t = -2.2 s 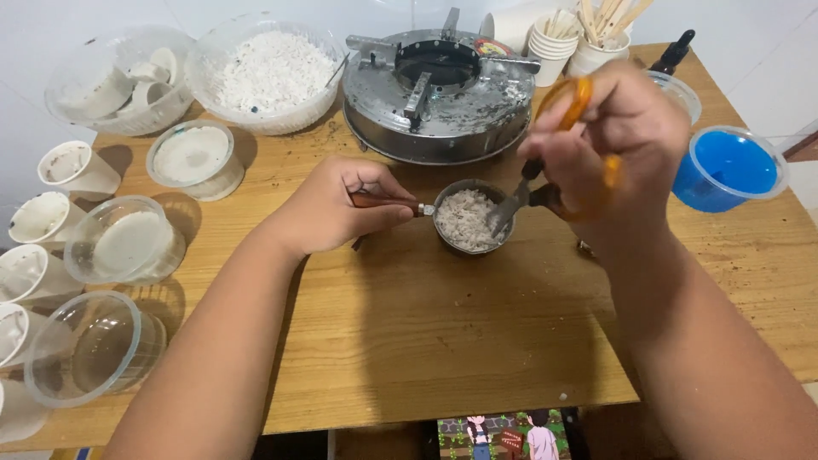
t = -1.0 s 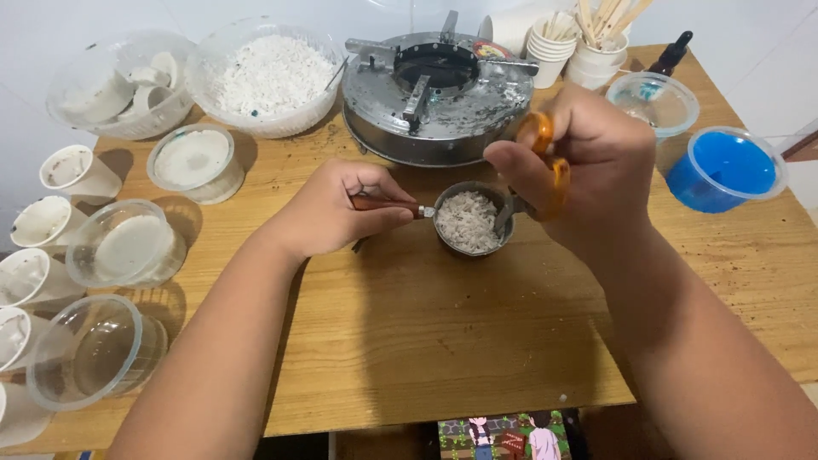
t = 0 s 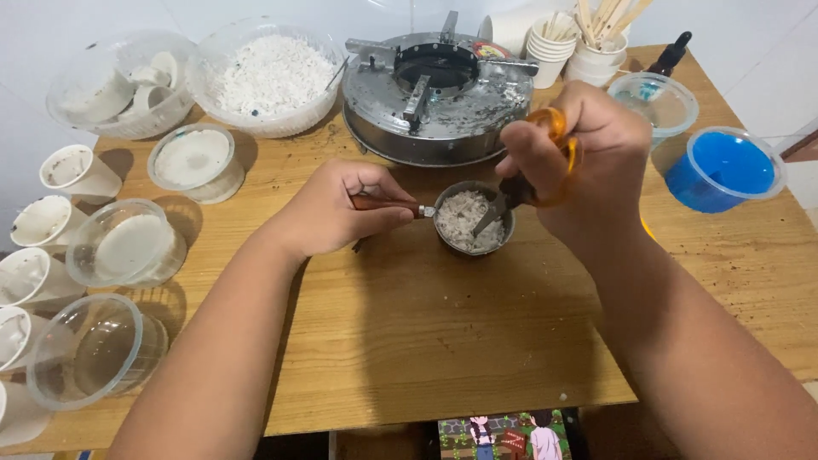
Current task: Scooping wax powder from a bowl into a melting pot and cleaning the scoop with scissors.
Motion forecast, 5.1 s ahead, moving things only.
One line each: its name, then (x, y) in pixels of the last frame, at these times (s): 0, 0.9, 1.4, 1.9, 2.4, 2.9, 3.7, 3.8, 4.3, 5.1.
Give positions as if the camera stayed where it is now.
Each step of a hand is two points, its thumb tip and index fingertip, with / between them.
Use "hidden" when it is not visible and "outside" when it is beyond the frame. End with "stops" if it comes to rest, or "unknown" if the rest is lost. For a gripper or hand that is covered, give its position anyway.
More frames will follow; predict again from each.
left hand: (410, 218)/(412, 211) (415, 224)/(398, 203) (430, 299)/(424, 315) (464, 275)/(437, 284) (451, 213)/(434, 216) (575, 405)/(580, 401) (557, 393)/(550, 393) (565, 379)/(536, 381) (506, 312)/(506, 319) (523, 312)/(498, 314)
right hand: (506, 124)/(536, 151) (518, 110)/(538, 140) (520, 108)/(540, 136) (517, 111)/(535, 138) (516, 113)/(529, 134) (516, 111)/(534, 136) (515, 108)/(534, 135) (514, 108)/(540, 130) (515, 108)/(531, 131) (510, 114)/(530, 131)

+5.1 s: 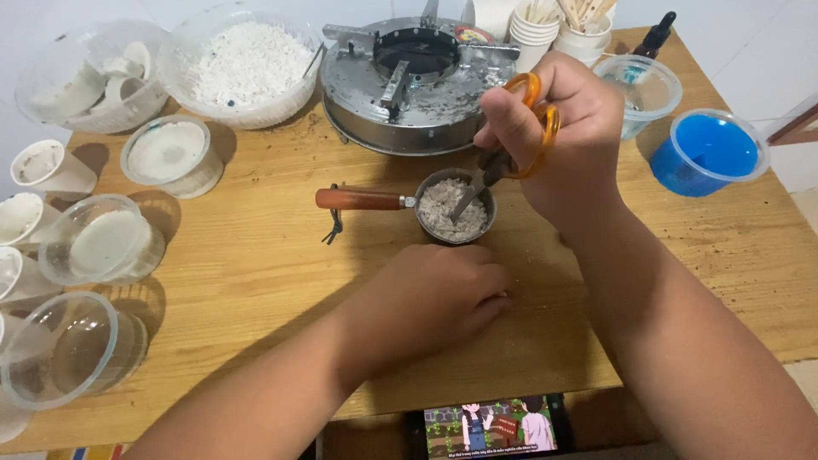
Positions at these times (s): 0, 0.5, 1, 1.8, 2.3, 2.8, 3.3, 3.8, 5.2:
orange-handled scissors: (502, 152) (503, 153) (507, 154) (508, 151) (511, 152) (517, 146) (550, 135) (521, 147) (509, 161)
left hand: (505, 300)/(481, 302) (506, 300)/(485, 300) (504, 311)/(493, 309) (493, 310)/(506, 293) (476, 301)/(474, 305) (446, 185)/(448, 218) (450, 201)/(436, 196) (409, 214)/(417, 194) (412, 219)/(377, 231)
right hand: (485, 97)/(508, 115) (489, 93)/(503, 115) (503, 93)/(516, 127) (500, 97)/(517, 124) (500, 99)/(510, 126) (511, 89)/(525, 116) (591, 61)/(565, 67) (505, 101)/(538, 112) (487, 115)/(518, 133)

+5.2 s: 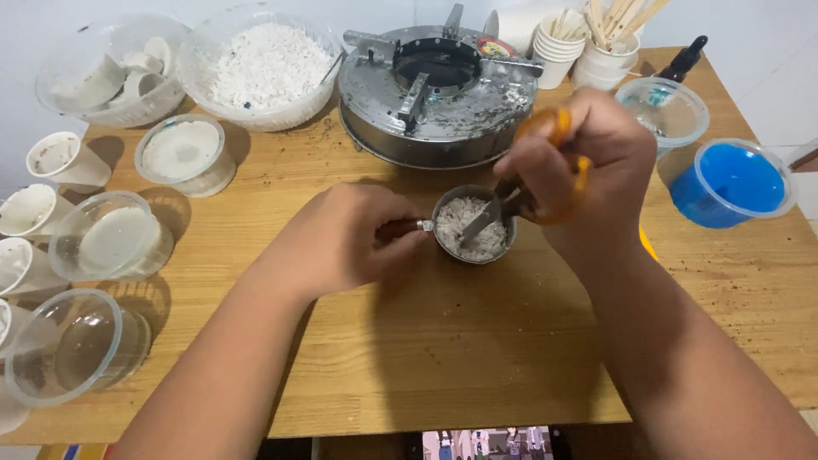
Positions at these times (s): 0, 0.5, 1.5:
orange-handled scissors: (524, 188) (520, 191) (472, 200)
small metal melting pot with wooden handle: (465, 225) (463, 219) (441, 218)
left hand: (420, 237)/(384, 248) (422, 239)/(391, 244) (408, 268)/(393, 255)
right hand: (505, 139)/(536, 161) (502, 142)/(535, 164) (446, 240)/(442, 130)

